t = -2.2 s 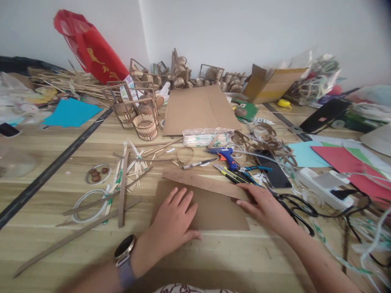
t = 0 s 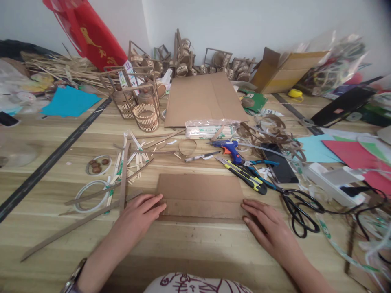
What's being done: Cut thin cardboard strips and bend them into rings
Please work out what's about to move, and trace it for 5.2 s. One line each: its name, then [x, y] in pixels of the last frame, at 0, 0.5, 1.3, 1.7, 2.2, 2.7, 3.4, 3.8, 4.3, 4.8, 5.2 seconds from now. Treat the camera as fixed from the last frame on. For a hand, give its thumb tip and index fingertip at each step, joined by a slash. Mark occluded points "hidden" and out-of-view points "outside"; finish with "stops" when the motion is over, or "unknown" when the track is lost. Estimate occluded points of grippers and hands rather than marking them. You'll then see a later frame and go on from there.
left hand: [151, 211]/[166, 207] [150, 210]/[166, 207] [171, 206]/[182, 209] [182, 211]/[197, 207] [183, 215]/[200, 207] [183, 214]/[201, 208] [184, 213]/[201, 207] [184, 214]/[202, 207] [188, 209]/[203, 208] [188, 205]/[211, 210] [190, 207]/[211, 210]
right hand: [246, 218]/[241, 207] [253, 215]/[242, 208] [251, 217]/[242, 208] [250, 218]/[241, 207] [245, 219]/[240, 209] [246, 218]/[241, 209] [245, 218]/[241, 209] [245, 218]/[241, 209] [245, 217]/[241, 208] [244, 206]/[237, 200] [213, 155]/[211, 157]

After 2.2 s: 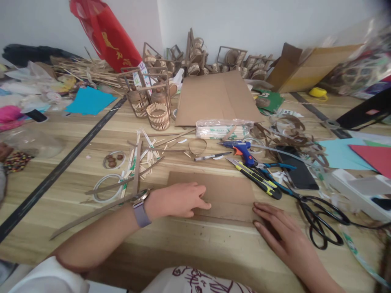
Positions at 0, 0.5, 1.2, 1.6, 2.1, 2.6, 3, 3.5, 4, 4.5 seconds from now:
black and clear pen: [213, 156] [213, 156] [213, 156] [213, 156] [213, 156] [213, 156] [212, 157] [243, 153] [277, 248] [265, 249]
left hand: [192, 213]/[209, 207] [192, 213]/[210, 207] [193, 211]/[210, 207] [193, 212]/[211, 207] [197, 208]/[212, 208] [197, 204]/[220, 211] [199, 206]/[220, 211] [196, 205]/[220, 210] [198, 204]/[221, 211] [203, 205]/[224, 210]
right hand: [257, 223]/[251, 212] [257, 222]/[252, 212] [257, 222]/[252, 212] [257, 222]/[252, 212] [256, 221]/[252, 211] [256, 209]/[249, 203] [223, 156]/[221, 157] [235, 155]/[237, 156] [240, 224]/[237, 226] [227, 224]/[225, 230]

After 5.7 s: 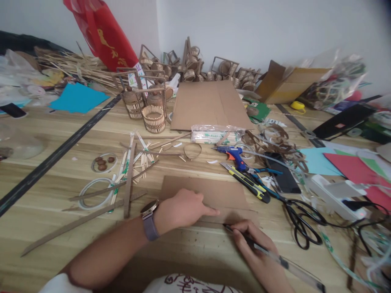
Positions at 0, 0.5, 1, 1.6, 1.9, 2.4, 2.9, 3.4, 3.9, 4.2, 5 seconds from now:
black and clear pen: [273, 256] [281, 255] [292, 254] [302, 254] [304, 255] [305, 254] [307, 254] [310, 255] [312, 254] [316, 256] [257, 248]
right hand: [233, 229]/[232, 238] [241, 228]/[241, 237] [249, 227]/[250, 239] [257, 227]/[259, 240] [259, 227]/[261, 239] [260, 227]/[263, 240] [260, 228]/[263, 240] [264, 226]/[267, 239] [266, 227]/[268, 240] [270, 228]/[271, 240] [221, 227]/[220, 235]

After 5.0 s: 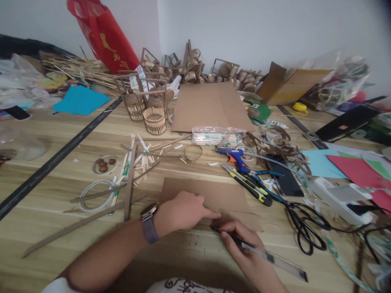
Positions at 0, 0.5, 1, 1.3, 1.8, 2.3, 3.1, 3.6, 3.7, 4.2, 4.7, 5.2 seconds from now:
black and clear pen: [259, 253] [251, 252] [250, 252] [251, 252] [266, 254] [282, 257] [288, 256] [290, 257] [291, 257] [292, 257] [294, 257] [295, 257]
right hand: [222, 230]/[221, 239] [217, 232]/[214, 236] [217, 231]/[214, 235] [218, 230]/[215, 236] [228, 233]/[226, 239] [240, 233]/[240, 240] [246, 231]/[246, 241] [247, 231]/[248, 241] [248, 231]/[248, 241] [247, 230]/[249, 241] [249, 231]/[251, 242] [250, 231]/[252, 242]

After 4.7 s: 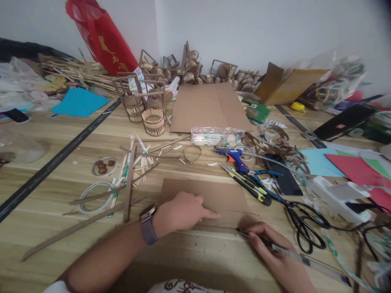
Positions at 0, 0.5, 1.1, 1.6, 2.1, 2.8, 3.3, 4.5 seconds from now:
black and clear pen: [293, 256] [294, 256] [297, 256] [301, 257] [303, 256] [304, 255] [309, 256] [316, 257]
right hand: [248, 231]/[250, 241] [250, 231]/[251, 242] [251, 233]/[252, 242] [255, 231]/[255, 242] [259, 230]/[259, 242] [259, 230]/[260, 241] [263, 230]/[263, 242] [269, 230]/[271, 242]

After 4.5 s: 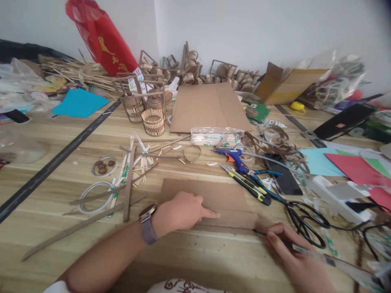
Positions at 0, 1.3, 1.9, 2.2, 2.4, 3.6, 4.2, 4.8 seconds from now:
small rectangular cardboard sheet: [205, 202] [205, 202] [205, 202] [205, 202] [205, 202] [209, 212] [211, 212] [215, 203]
black and clear pen: [315, 256] [319, 261] [306, 258] [332, 261] [294, 251] [279, 250] [281, 250] [282, 240]
left hand: [196, 213]/[218, 217] [197, 213]/[218, 217] [197, 213]/[218, 217] [197, 213]/[218, 217] [198, 214]/[218, 216] [171, 224]/[176, 210] [172, 238]/[182, 212] [183, 225]/[187, 210]
right hand: [269, 229]/[270, 242] [270, 233]/[272, 243] [259, 231]/[260, 242] [283, 233]/[283, 238] [267, 226]/[261, 220] [254, 224]/[248, 215] [257, 219]/[254, 215] [260, 213]/[258, 210]

